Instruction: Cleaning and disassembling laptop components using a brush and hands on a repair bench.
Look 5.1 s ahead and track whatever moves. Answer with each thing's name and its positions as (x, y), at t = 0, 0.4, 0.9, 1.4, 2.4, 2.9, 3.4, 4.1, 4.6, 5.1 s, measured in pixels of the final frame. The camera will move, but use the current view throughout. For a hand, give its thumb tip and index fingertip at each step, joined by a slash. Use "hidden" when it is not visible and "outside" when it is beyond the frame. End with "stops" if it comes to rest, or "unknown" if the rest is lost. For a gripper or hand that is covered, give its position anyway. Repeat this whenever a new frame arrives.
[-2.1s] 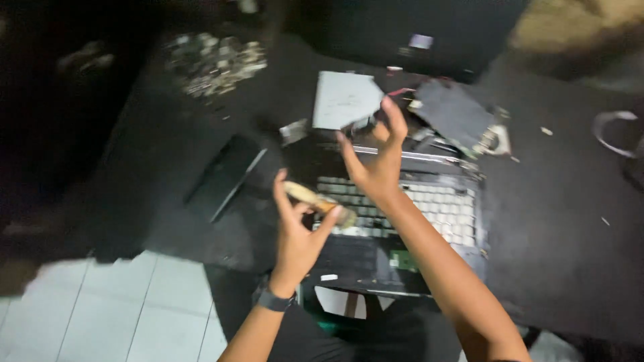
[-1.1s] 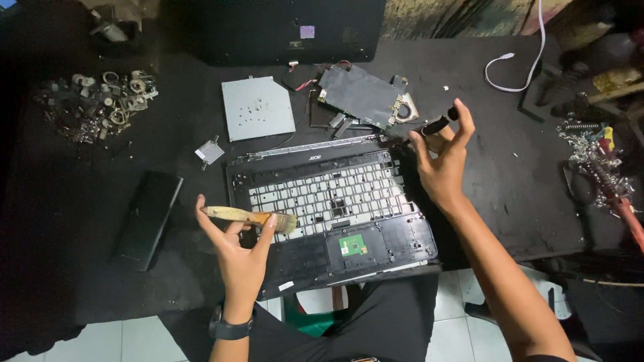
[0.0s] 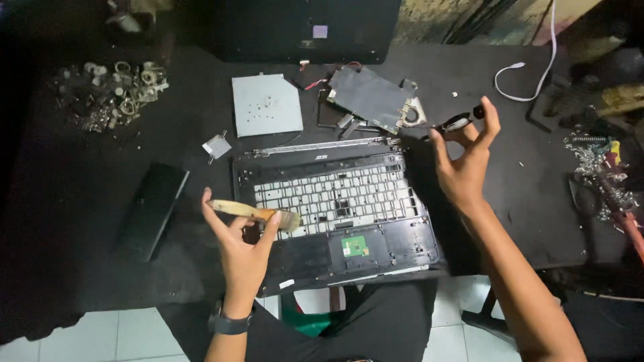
black-handled screwdriver: (453, 124) (442, 125) (431, 129) (430, 128) (469, 191) (464, 206) (452, 210) stops
right hand: (435, 131)/(485, 101) (423, 134)/(468, 103) (415, 140)/(452, 104) (412, 139)/(454, 103) (443, 196)/(508, 165) (441, 212)/(495, 185) (439, 226)/(472, 200) stops

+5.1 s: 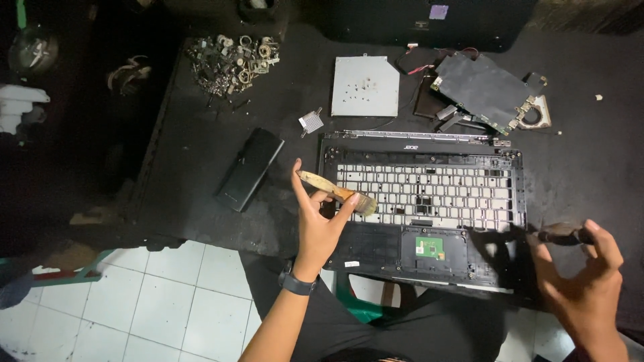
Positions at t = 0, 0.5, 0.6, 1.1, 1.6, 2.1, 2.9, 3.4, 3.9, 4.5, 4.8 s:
black-handled screwdriver: (558, 235) (609, 244) (616, 248) (586, 242) (575, 236) (560, 240) (522, 235) (497, 229) (485, 232) (494, 232) (482, 232)
right hand: (534, 250)/(591, 228) (571, 244)/outside (579, 248)/outside (553, 244)/(632, 234) (543, 246)/(615, 225) (521, 241)/(603, 222) (492, 237)/(561, 218) (480, 241)/(527, 218) (471, 242)/(508, 227) (477, 246)/(522, 225) (468, 242)/(499, 224)

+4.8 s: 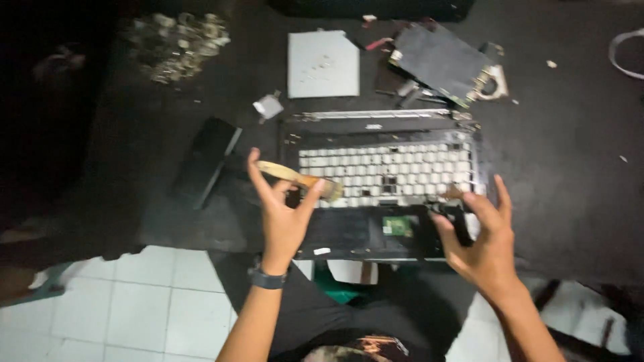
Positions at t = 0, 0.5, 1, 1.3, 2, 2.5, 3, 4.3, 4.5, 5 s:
black-handled screwdriver: (448, 207) (491, 239) (473, 240) (473, 242) (478, 248) (472, 251) (526, 252) (512, 245) (508, 246) (544, 253)
right hand: (435, 217)/(463, 198) (467, 241)/(528, 226) (452, 243)/(495, 224) (452, 244)/(491, 223) (459, 250)/(515, 236) (450, 252)/(493, 239) (492, 247)/(575, 246) (484, 243)/(549, 236) (481, 245)/(545, 239) (515, 250)/(593, 254)

